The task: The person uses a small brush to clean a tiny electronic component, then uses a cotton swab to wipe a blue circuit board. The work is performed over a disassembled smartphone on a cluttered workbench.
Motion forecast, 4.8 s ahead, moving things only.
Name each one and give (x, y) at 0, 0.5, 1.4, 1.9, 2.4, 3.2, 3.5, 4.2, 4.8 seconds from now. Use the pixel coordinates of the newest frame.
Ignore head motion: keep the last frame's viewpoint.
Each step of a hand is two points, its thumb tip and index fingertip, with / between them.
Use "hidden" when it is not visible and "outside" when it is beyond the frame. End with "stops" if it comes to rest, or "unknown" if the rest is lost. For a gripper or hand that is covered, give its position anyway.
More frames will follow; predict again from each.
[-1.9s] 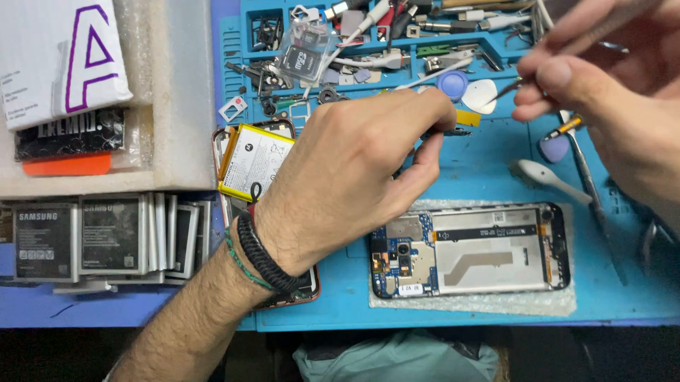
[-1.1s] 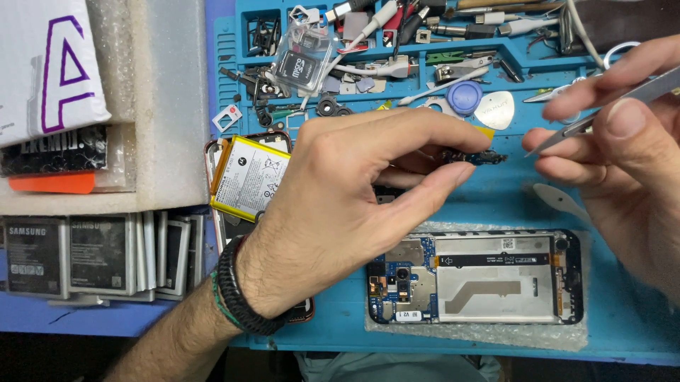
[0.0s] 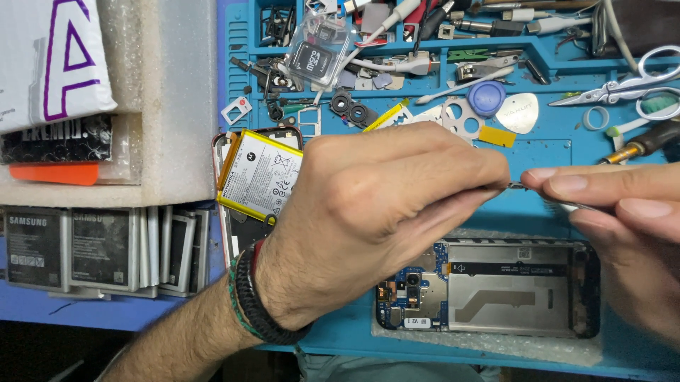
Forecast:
small dark circuit board: (504, 187) (516, 191) (521, 194) (523, 192) (526, 196) (527, 200) stops
metal tweezers: (595, 209) (599, 221) (603, 227) (601, 228) (611, 229) (610, 229) (605, 233) (618, 233) (622, 238)
left hand: (496, 187)/(507, 178) (497, 187)/(504, 187) (498, 194)/(512, 188) (496, 189)/(511, 189) (505, 191)/(517, 191) (497, 186)/(515, 195) (496, 187)/(514, 195) (485, 173)/(515, 195) (501, 189)/(517, 198)
right hand: (596, 209)/(616, 208) (594, 224)/(632, 224) (600, 237)/(622, 221) (601, 242)/(630, 228) (611, 235)/(632, 234) (609, 236)/(640, 238) (613, 251)/(629, 232) (627, 248)/(644, 242) (624, 226)/(581, 211)

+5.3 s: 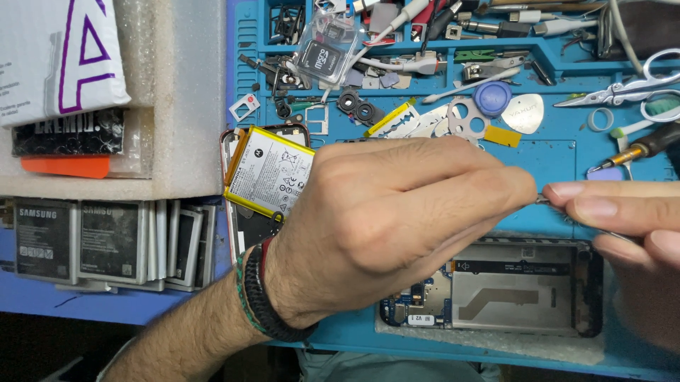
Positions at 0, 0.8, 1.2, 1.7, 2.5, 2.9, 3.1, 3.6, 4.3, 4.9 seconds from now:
small dark circuit board: (539, 199) (537, 206) (539, 206) (540, 207) (541, 210) (538, 211) (538, 212) stops
metal tweezers: (624, 238) (618, 237) (619, 237) (622, 243) (626, 243) (622, 244) (623, 243) (633, 238) (624, 241) (641, 251)
left hand: (515, 186)/(524, 195) (517, 207)/(528, 202) (513, 202)/(527, 202) (518, 205)/(527, 200) (516, 205)/(527, 204) (518, 208)/(527, 204) (515, 204)/(524, 204) (515, 208)/(529, 207) (514, 198)/(525, 207) (488, 184)/(534, 206)
right hand: (622, 239)/(638, 244) (611, 242)/(633, 236) (615, 244)/(612, 233) (641, 251)/(615, 236) (635, 229)/(577, 217) (644, 232)/(574, 215) (641, 233)/(583, 216) (635, 233)/(580, 214) (645, 230)/(587, 214) (658, 230)/(579, 228)

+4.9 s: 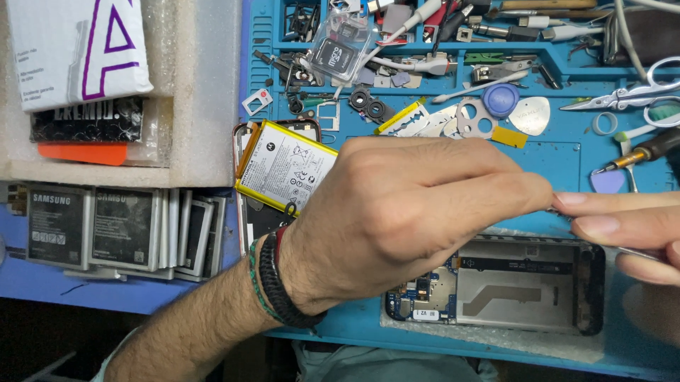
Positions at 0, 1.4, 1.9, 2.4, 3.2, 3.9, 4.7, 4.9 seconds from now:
small dark circuit board: (550, 209) hidden hidden hidden hidden (550, 187) (552, 187) (546, 195)
metal tweezers: (640, 254) (617, 223) (607, 219) (608, 216) (610, 221) (622, 212) (616, 198) (601, 213)
left hand: (501, 177)/(544, 199) (529, 174)/(513, 201) (534, 174)/(514, 201) (527, 171)/(515, 197) (525, 180)/(544, 185) (519, 183)/(528, 188) (537, 208)/(542, 186) (535, 179)/(550, 180)
right hand: (657, 233)/(580, 230) (613, 222)/(592, 205) (607, 217)/(578, 194) (627, 250)/(634, 223) (634, 236)/(587, 204) (639, 214)/(609, 203) (642, 199)/(584, 174) (618, 203)/(574, 192)

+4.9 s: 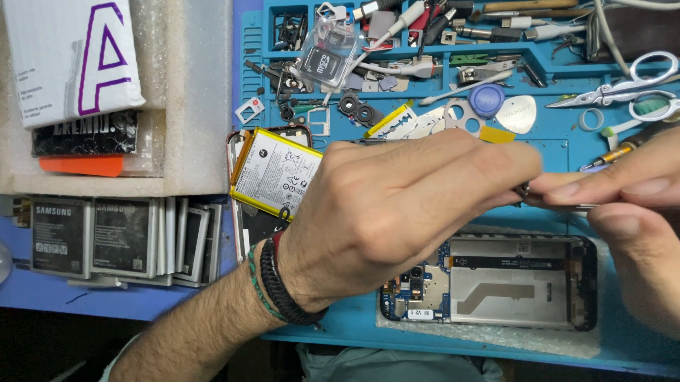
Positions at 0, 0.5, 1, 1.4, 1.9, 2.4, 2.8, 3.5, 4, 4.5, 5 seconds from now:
small dark circuit board: (523, 191) (517, 190) (522, 195) (519, 199) (519, 207) (518, 212) (524, 215) (524, 216) (523, 210) (476, 90) (484, 125)
metal tweezers: (590, 207) (606, 216) (614, 236) (607, 235) (605, 235) (605, 231) (608, 233) (624, 229) (622, 220) (543, 271) (556, 249)
left hand: (511, 176)/(527, 176) (523, 191)/(521, 187) (527, 193)/(525, 193) (518, 196)/(520, 191) (519, 212)/(523, 200) (524, 217)/(520, 209) (527, 217)/(525, 205) (523, 218)/(529, 207) (526, 210)/(525, 210) (464, 131)/(460, 121) (479, 136)/(471, 134)
right hand: (604, 197)/(563, 188) (633, 216)/(600, 204) (619, 249)/(633, 240) (612, 250)/(628, 243) (616, 247)/(627, 237) (607, 221)/(572, 214) (628, 225)/(572, 211) (625, 223)/(572, 209) (632, 222)/(582, 193) (501, 221)/(483, 196) (484, 220)/(499, 223)

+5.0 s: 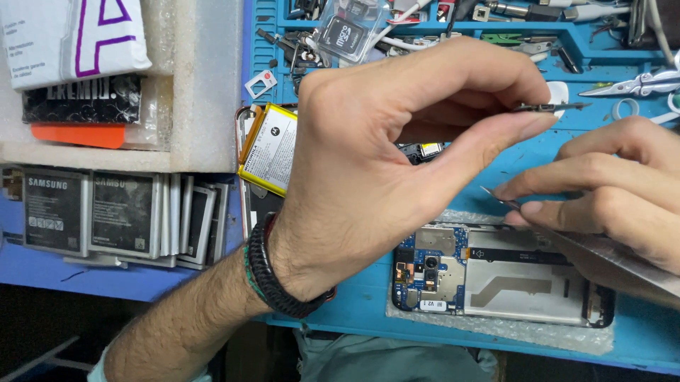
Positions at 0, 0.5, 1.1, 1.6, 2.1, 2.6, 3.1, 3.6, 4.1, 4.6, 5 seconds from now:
small dark circuit board: (545, 107) (566, 163) (572, 185) (573, 185) (565, 189) (570, 186) (537, 122) (537, 135) (560, 185) stops
metal tweezers: (590, 246) (666, 191) (637, 220) (636, 218) (624, 209) (628, 213) (644, 167) (648, 204) (631, 217) (630, 212) (628, 211)
left hand: (536, 120)/(530, 117) (558, 162)/(566, 165) (567, 177)/(572, 181) (570, 186)/(578, 177) (566, 198)/(570, 188) (566, 190)/(576, 183) (532, 124)/(537, 117) (534, 139)/(535, 136) (557, 180)/(568, 179) (562, 186)/(565, 180) (562, 194)/(570, 184)
right hand: (510, 212)/(528, 217) (675, 197)/(632, 168) (634, 218)/(615, 201) (632, 222)/(656, 220) (631, 211)/(595, 192) (648, 215)/(600, 191) (656, 179)/(624, 150) (583, 183)/(565, 174) (636, 213)/(626, 206) (630, 214)/(631, 208) (641, 209)/(600, 190)

